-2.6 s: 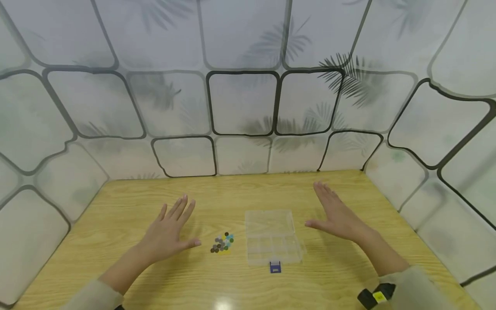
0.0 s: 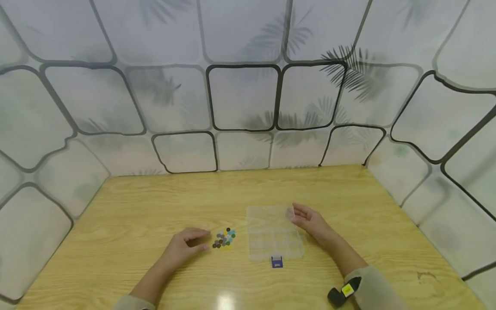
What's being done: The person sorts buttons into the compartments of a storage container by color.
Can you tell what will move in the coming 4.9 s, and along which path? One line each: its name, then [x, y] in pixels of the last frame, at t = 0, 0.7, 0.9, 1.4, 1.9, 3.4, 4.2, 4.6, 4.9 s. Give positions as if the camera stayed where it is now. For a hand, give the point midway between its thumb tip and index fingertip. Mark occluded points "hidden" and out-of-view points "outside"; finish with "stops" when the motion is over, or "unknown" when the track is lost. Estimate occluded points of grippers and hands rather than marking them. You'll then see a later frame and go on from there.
right hand: [292, 210] [289, 219] stops

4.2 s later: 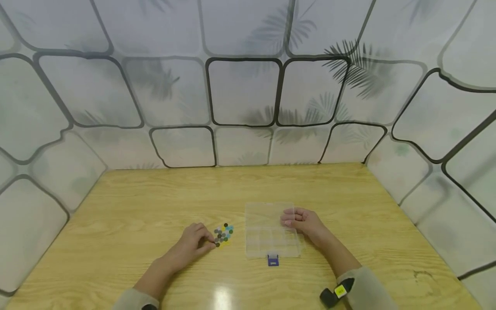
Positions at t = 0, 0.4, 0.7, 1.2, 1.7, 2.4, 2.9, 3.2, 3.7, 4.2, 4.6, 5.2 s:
dark brown button: [214, 242] [213, 241] [213, 233] [239, 227] [258, 224] [276, 229] [279, 231] [279, 239] stops
left hand: [215, 244] [213, 241] [213, 236] [238, 230] [257, 225] [276, 229] [280, 231] [277, 228] [257, 224] [232, 224] [218, 231] [220, 242]

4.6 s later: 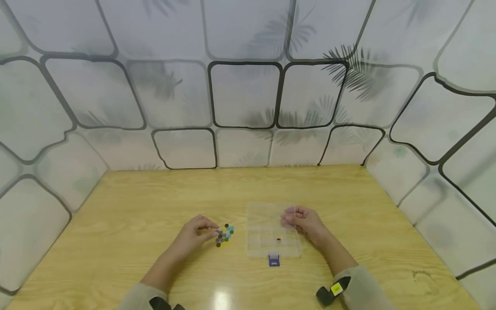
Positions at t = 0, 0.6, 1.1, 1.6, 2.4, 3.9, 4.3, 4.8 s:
dark brown button: [219, 245] [219, 245] [220, 244] [219, 245] [218, 245] [208, 246] stops
left hand: [219, 231] [221, 242] [221, 245] [221, 247] [219, 248] [209, 248] stops

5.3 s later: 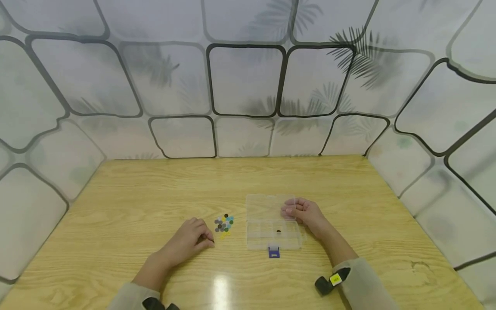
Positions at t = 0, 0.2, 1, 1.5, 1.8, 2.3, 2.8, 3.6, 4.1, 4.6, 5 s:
dark brown button: [213, 242] [218, 246] [222, 249] [213, 249] [213, 249] [213, 249] [213, 250] [221, 246] [237, 239] [258, 229] [276, 226]
left hand: [214, 243] [219, 246] [223, 250] [223, 252] [214, 249] [215, 251] [215, 251] [222, 247] [238, 240] [259, 230] [275, 225]

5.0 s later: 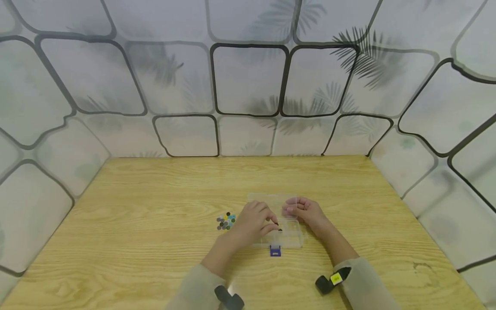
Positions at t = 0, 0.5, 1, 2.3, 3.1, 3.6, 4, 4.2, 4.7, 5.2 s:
yellow button: [224, 233] [224, 233] [224, 233] [224, 233] [224, 233] [224, 233] [227, 237] [229, 241] [234, 243] [242, 245]
left hand: [276, 224] [282, 223] [278, 217] [231, 223] [225, 234] [225, 236] [226, 240] [229, 243] [233, 245] [241, 245]

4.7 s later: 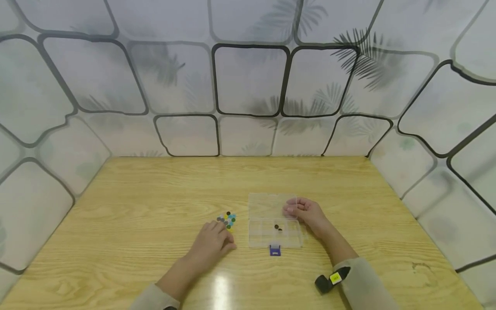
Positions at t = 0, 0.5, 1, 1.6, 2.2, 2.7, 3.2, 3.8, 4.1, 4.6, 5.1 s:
yellow button: [234, 243] [242, 244] [262, 240] [286, 232] [283, 234] stops
left hand: [234, 244] [242, 244] [261, 240] [285, 233] [284, 231] [260, 221] [224, 208] [218, 214] [219, 220] stops

